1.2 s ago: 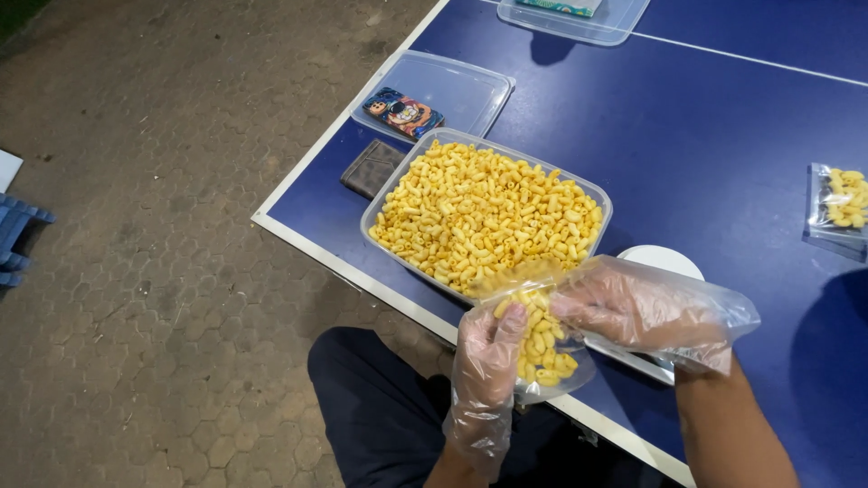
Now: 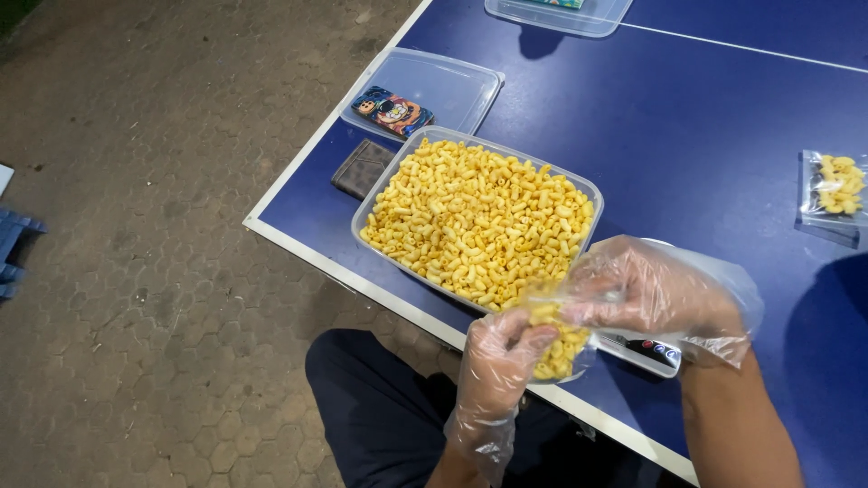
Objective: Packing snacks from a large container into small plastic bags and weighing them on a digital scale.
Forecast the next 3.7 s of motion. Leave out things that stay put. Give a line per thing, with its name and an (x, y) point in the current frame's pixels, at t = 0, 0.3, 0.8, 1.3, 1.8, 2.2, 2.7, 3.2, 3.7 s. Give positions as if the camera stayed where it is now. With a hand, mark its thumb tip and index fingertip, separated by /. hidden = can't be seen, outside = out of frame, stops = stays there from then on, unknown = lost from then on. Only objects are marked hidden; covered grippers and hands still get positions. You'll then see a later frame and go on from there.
small clear plastic bag of yellow snacks: (553, 339) (554, 312) (546, 286) (555, 297) (555, 303) (545, 316) (548, 310) (557, 319) (568, 308)
left hand: (560, 326)/(565, 315) (574, 351)/(553, 300) (496, 308)/(492, 307) (506, 314)/(502, 317) (539, 331)/(531, 287) (550, 321)/(536, 301) (577, 338)/(565, 299) (570, 336)/(557, 311) (573, 325)/(569, 296)
right hand: (567, 316)/(547, 320) (586, 302)/(570, 286) (609, 292)/(592, 290) (613, 286)/(603, 290) (601, 288)/(577, 283) (561, 317)/(550, 308) (571, 318)/(554, 311) (573, 328)/(563, 318) (591, 309)/(586, 318)

